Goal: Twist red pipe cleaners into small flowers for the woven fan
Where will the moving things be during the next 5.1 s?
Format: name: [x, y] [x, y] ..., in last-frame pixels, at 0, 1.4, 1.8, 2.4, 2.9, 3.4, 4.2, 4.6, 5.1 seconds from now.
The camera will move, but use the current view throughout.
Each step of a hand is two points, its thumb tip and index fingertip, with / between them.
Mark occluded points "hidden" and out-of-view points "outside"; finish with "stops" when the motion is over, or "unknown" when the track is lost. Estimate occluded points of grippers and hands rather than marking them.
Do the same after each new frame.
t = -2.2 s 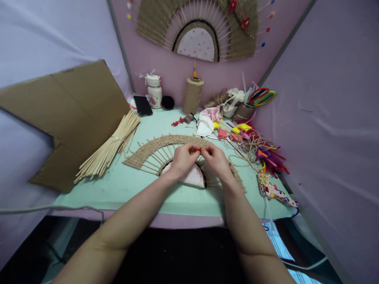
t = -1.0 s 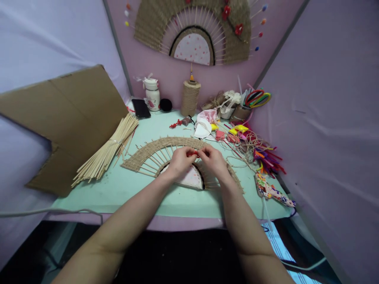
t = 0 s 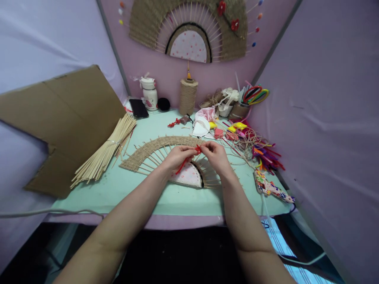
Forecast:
red pipe cleaner: [196, 151] [200, 140] [196, 144] [196, 146] [200, 149] [195, 146] [200, 147] [199, 147] [195, 148]
left hand: [199, 152]/[198, 152] [202, 149]/[198, 147] [198, 145]/[196, 148] [197, 146]/[196, 147] [201, 149]/[199, 151] [197, 146]/[194, 147] [200, 148]/[199, 150] [198, 146]/[195, 147] [193, 148]/[191, 148]
right hand: [200, 146]/[200, 149] [206, 142]/[204, 142] [200, 144]/[198, 146] [198, 145]/[198, 149] [200, 146]/[200, 146] [197, 148]/[198, 151] unknown

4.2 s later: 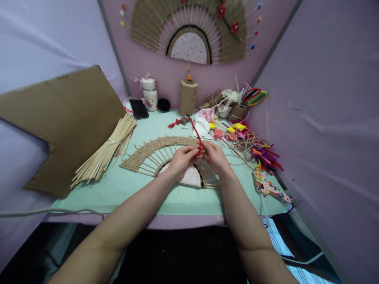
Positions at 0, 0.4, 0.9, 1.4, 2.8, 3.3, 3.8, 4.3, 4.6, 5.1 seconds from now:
left hand: [200, 148]/[199, 150] [198, 146]/[196, 147] [193, 148]/[191, 149] [196, 145]/[193, 145] [197, 149]/[194, 147] [197, 147]/[195, 146] [195, 146]/[191, 145] [195, 146]/[191, 146] [193, 144]/[188, 143] [197, 146]/[192, 145]

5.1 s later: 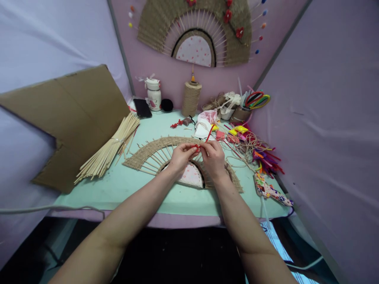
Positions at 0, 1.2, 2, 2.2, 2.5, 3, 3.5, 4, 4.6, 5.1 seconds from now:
red pipe cleaner: [200, 146] [196, 146] [192, 146] [192, 146] [190, 145] [192, 146] [196, 146] [194, 147] [194, 147] [197, 146]
left hand: [199, 147]/[195, 146] [196, 146]/[193, 146] [195, 148]/[193, 147] [194, 148]/[193, 148] [192, 147]/[190, 147] [193, 148]/[193, 149] [196, 152]/[198, 153] [195, 148]/[193, 148] [195, 148]/[193, 147] [197, 151]/[199, 153]
right hand: [201, 147]/[197, 145] [199, 148]/[196, 147] [197, 148]/[195, 148] [197, 149]/[196, 149] [196, 149]/[195, 149] [197, 148]/[196, 151] [200, 150]/[202, 155] [200, 146]/[199, 147] [198, 149]/[195, 149] [198, 150]/[204, 156]

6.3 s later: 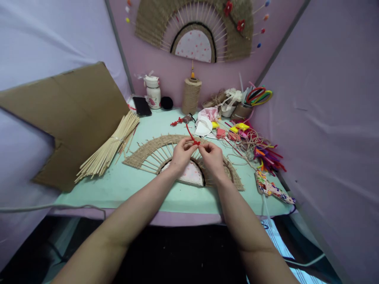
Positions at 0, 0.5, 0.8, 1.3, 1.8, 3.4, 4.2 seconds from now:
red pipe cleaner: [195, 142] [195, 145] [198, 145] [198, 146] [197, 145] [202, 152] [194, 146]
left hand: [198, 144]/[194, 139] [196, 150]/[194, 150] [195, 146]/[196, 146] [197, 147]/[197, 147] [196, 149]/[195, 149] [204, 152]/[204, 151] [196, 151]/[199, 146]

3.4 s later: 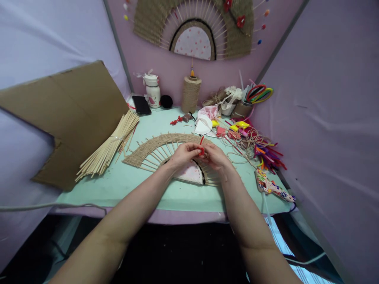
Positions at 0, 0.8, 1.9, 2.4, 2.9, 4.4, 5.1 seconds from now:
red pipe cleaner: [201, 150] [193, 145] [199, 142] [198, 146] [200, 149] [196, 143] [197, 145]
left hand: [203, 151]/[203, 150] [196, 150]/[198, 144] [196, 147]/[201, 142] [197, 148]/[200, 149] [196, 151]/[198, 155] [196, 146]/[199, 147] [195, 147]/[197, 152]
right hand: [199, 144]/[201, 148] [197, 145]/[196, 147] [202, 142]/[202, 147] [202, 146]/[203, 150] [202, 149]/[209, 151] [202, 141]/[204, 147] [197, 145]/[199, 147]

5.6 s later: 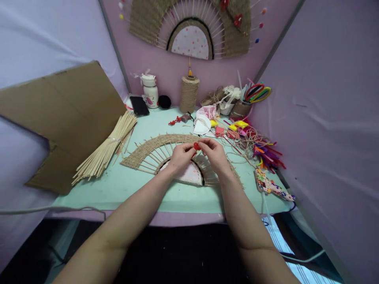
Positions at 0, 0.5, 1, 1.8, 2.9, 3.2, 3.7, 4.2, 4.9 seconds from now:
red pipe cleaner: [196, 146] [198, 148] [197, 147] [195, 150] [195, 145] [193, 147] [197, 144] [200, 146] [202, 150]
left hand: [198, 147]/[200, 151] [200, 149]/[203, 150] [191, 145]/[194, 143] [195, 147]/[193, 144] [196, 142]/[193, 142] [193, 142]/[192, 146] [197, 142]/[194, 139] [200, 147]/[196, 143] [202, 154]/[201, 150]

